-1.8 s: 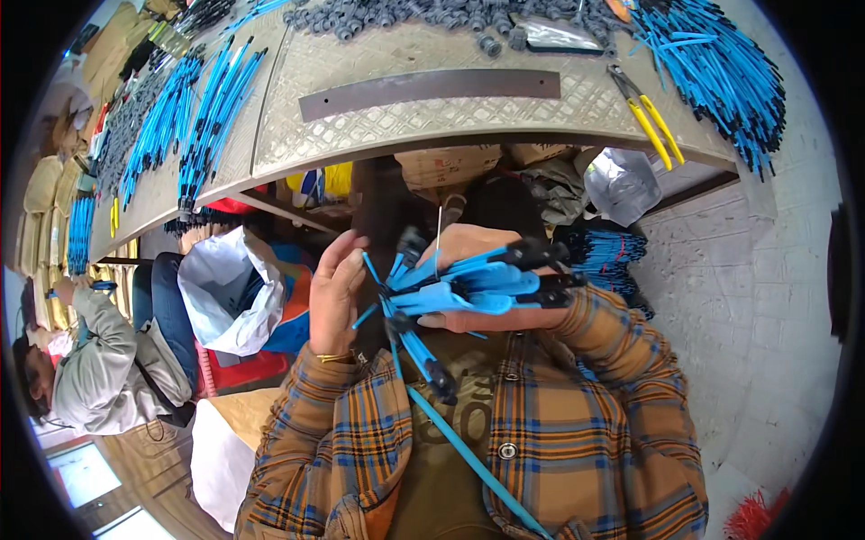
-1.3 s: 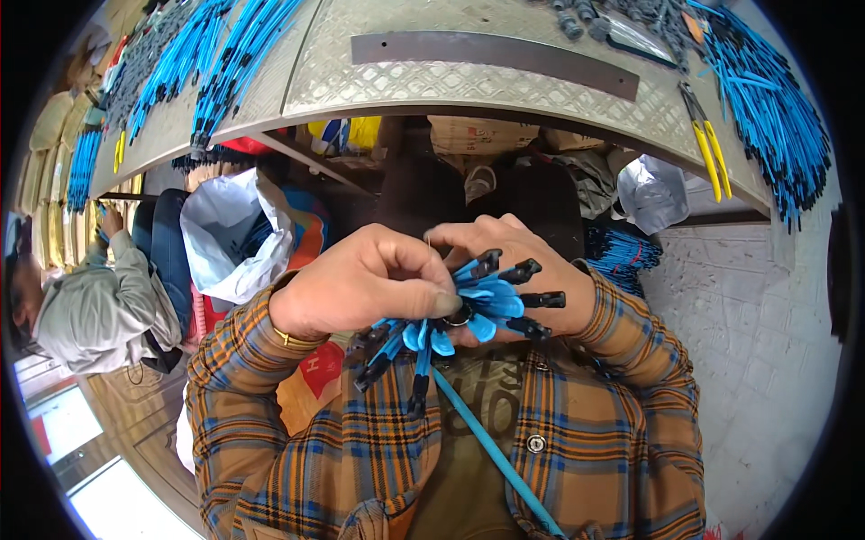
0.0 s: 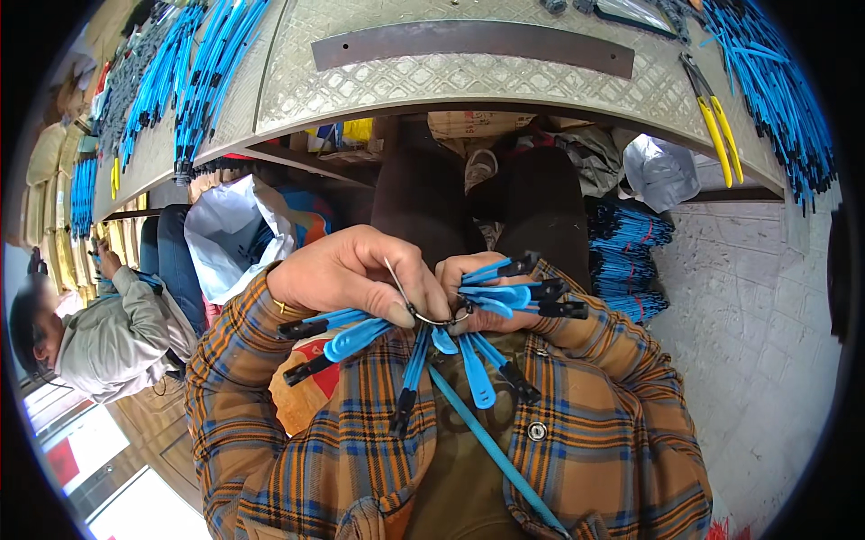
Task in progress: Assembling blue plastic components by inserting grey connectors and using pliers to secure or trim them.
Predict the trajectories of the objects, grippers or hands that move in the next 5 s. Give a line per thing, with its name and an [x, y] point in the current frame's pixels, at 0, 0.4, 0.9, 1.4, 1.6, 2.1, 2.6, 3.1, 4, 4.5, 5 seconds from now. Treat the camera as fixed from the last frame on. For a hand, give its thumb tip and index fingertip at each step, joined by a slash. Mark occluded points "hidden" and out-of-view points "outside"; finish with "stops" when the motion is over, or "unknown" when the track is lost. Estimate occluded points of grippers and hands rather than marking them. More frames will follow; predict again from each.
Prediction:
bundle of blue ribs threaded on wire: [439, 328] [442, 327] [468, 291] [484, 265] [491, 266] [476, 289] [463, 298] [434, 298] [439, 309] [443, 324] [451, 319]
grey plastic connector: hidden hidden hidden hidden hidden outside [424, 198] [449, 272] [437, 294] [440, 304] [445, 302]
left hand: [412, 327]/[420, 315] [427, 333]/[438, 319] [449, 272]/[464, 255] outside outside [403, 3]/outside [410, 213]/[429, 187] [429, 271]/[442, 255] [421, 293]/[436, 276] [436, 332]/[450, 279] [442, 320]/[448, 282]
right hand: [465, 334]/[451, 302] [454, 332]/[436, 294] [471, 295]/[470, 293] [488, 268]/[466, 270] [497, 270]/[476, 274] [489, 301]/[475, 291] [468, 308]/[461, 296] [444, 309]/[434, 278] [443, 316]/[433, 290] [449, 325]/[438, 288] [480, 290]/[451, 281]

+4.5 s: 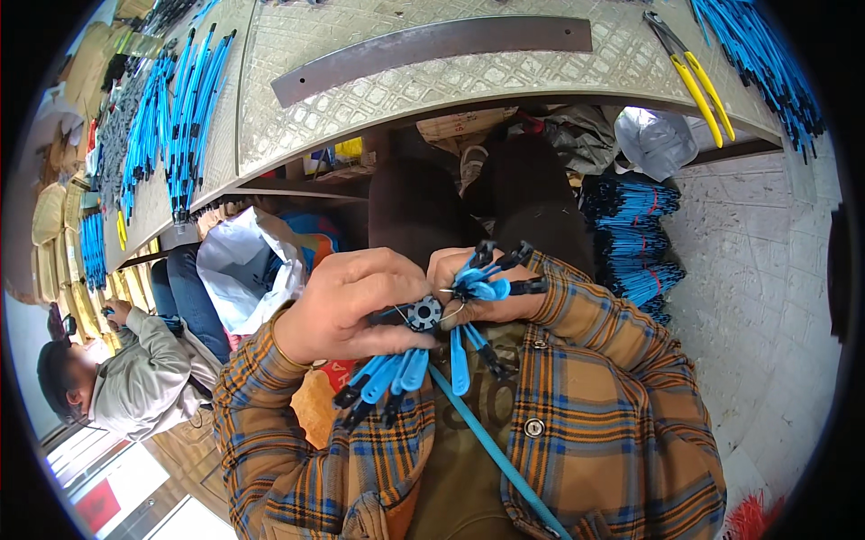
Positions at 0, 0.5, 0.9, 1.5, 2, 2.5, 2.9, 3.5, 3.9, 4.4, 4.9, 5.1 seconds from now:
bundle of blue ribs threaded on wire: [435, 331] [440, 325] [447, 326] [448, 364] [453, 361] [441, 182] [377, 215] [410, 253] [419, 236] [420, 223] stops
grey plastic connector: [424, 313] [429, 311] [438, 311] [453, 359] [461, 360] [436, 185] [386, 225] [403, 244] [412, 226] stops
left hand: [427, 340]/[429, 288] [431, 328]/[428, 292] [438, 337]/[432, 296] [435, 374]/[436, 280] [439, 373]/[490, 249] [357, 309]/[306, 228] [413, 245]/[379, 202] [415, 272]/[413, 218] [420, 258]/[425, 204] [419, 238]/[420, 201] [441, 242]/[432, 203] [440, 234]/[431, 208]
right hand: [443, 330]/[430, 295] [466, 293]/[442, 287] [446, 311]/[439, 279] [457, 354]/[424, 321] [459, 354]/[435, 329] [438, 207]/[442, 177] [392, 242]/[399, 199] [443, 256]/[440, 247] [438, 248]/[436, 238] [438, 232]/[436, 224] [439, 234]/[438, 222] [453, 236]/[447, 202]

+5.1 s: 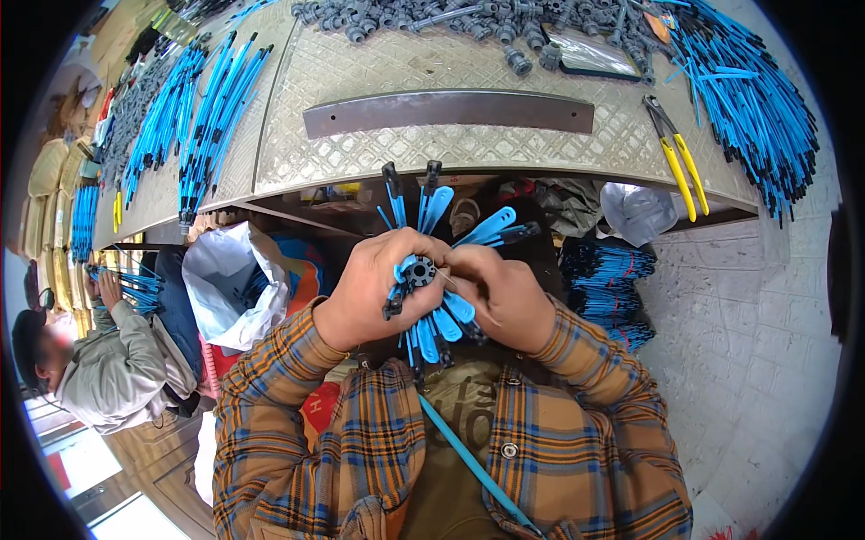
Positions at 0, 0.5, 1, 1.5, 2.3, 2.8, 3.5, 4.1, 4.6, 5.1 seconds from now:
bundle of blue ribs threaded on wire: [427, 274] [435, 275] [428, 268] [420, 266] [406, 267] [411, 280] [399, 265] [410, 268] [418, 284] [416, 288]
grey plastic connector: [419, 271] [426, 273] [418, 272] [410, 269] [398, 269] [407, 280] [394, 265] [406, 266] [415, 282] [412, 287]
yellow-handled pliers: [674, 148] [674, 148] [674, 148] [678, 136] [476, 259] [492, 312] [486, 293] [485, 315] [482, 322] [492, 314]
left hand: [438, 283]/[434, 259] [440, 284]/[432, 244] [442, 284]/[436, 264] [443, 289]/[437, 274] [434, 310]/[441, 253] [436, 325]/[451, 268] [426, 317]/[437, 266] [431, 319]/[443, 270] [432, 325]/[462, 274] [432, 336]/[459, 279]
right hand: [449, 285]/[449, 256] [459, 287]/[443, 254] [448, 276]/[453, 266] [677, 153]/[690, 152] [518, 263]/[501, 231] [517, 322]/[508, 327] [525, 336]/[498, 278] [515, 349]/[478, 319] [512, 331]/[513, 347] [526, 323]/[518, 339]

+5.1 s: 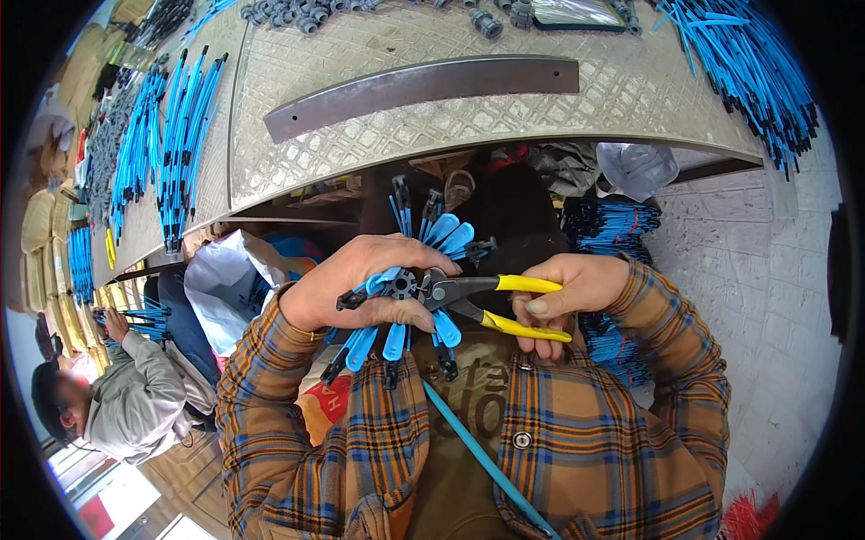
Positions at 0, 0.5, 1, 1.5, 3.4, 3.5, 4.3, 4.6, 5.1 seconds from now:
bundle of blue ribs threaded on wire: [406, 286] [406, 286] [417, 269] [197, 149] hidden hidden hidden hidden hidden
yellow-handled pliers: [491, 301] [475, 313] [502, 283] [664, 153] [662, 93] stops
left hand: [428, 334]/[451, 270] [420, 336]/[448, 276] [448, 312]/[450, 259] [187, 103]/[182, 68] [280, 164]/[275, 159] [282, 162]/[278, 157] [290, 163]/[292, 171] [297, 155]/[297, 164] [303, 138]/[305, 143]
right hand: [528, 307]/[523, 323] [500, 319]/[496, 339] [527, 301]/[527, 293] [657, 204]/[671, 190] unknown

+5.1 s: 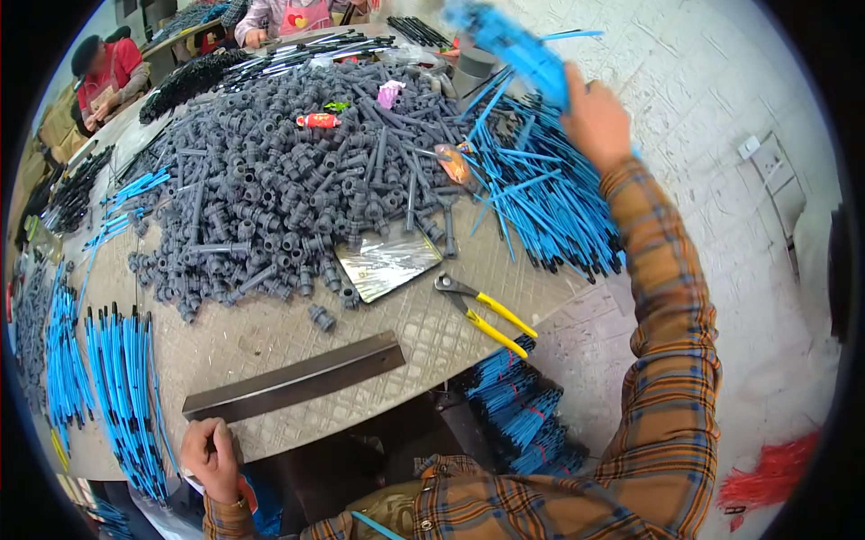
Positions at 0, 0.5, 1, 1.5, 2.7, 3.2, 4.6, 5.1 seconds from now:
handful of loose blue ribs: [527, 61] [431, 192] [439, 152] [497, 165] [331, 397] [314, 489] [343, 504] [331, 532]
left hand: [218, 427]/[221, 429] [225, 421]/[225, 424] [227, 417]/[225, 418] [374, 318]/[367, 307] [244, 374]/[250, 337] outside/[274, 480] [227, 526]/[243, 519] [314, 532]/[332, 502]
right hand: [566, 113]/[568, 68] [483, 237]/[512, 190] [456, 197]/[482, 170] [514, 160]/[510, 168] [434, 395]/[423, 390] [426, 467]/[421, 450] [468, 377]/[472, 356] [492, 239]/[500, 240]

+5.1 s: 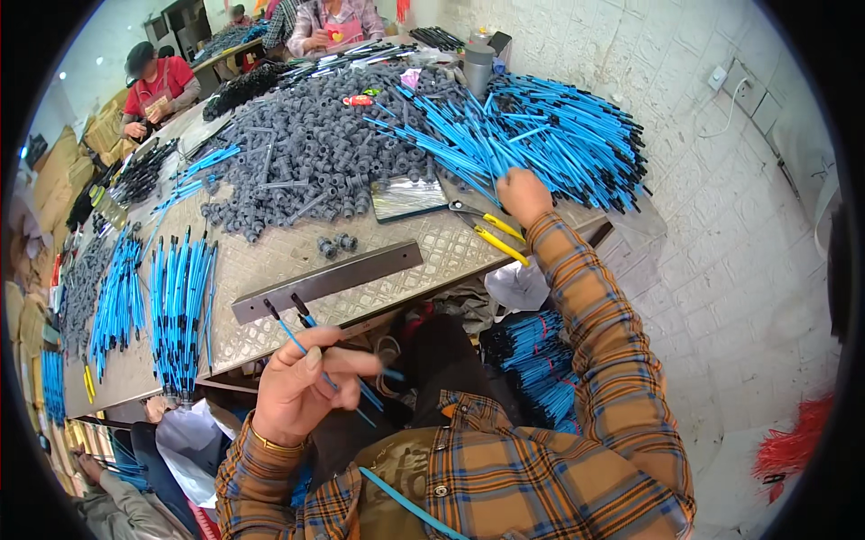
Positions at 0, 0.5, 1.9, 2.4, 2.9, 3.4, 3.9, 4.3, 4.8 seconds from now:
handful of loose blue ribs: [324, 358] [299, 255] [336, 274] [316, 287] [262, 332] [274, 323] [313, 293] [298, 333] [286, 319]
few blue ribs with black tips: hidden hidden hidden hidden [443, 126] [480, 97] [371, 307] hidden hidden
left hand: [310, 355]/[333, 322] [291, 237]/[286, 213] [332, 264]/[321, 231] [293, 276]/[285, 264] [262, 332]/[264, 323] [266, 319]/[279, 291] [322, 277]/[313, 260] [272, 326]/[273, 312] [293, 308]/[300, 275]
right hand: [498, 180]/[507, 184] [451, 286]/[446, 267] [479, 313]/[484, 298] [454, 317]/[455, 306] [455, 148]/[466, 141] [499, 125]/[477, 139] [408, 339]/[382, 343] [450, 220]/[450, 208] [474, 175]/[479, 166]

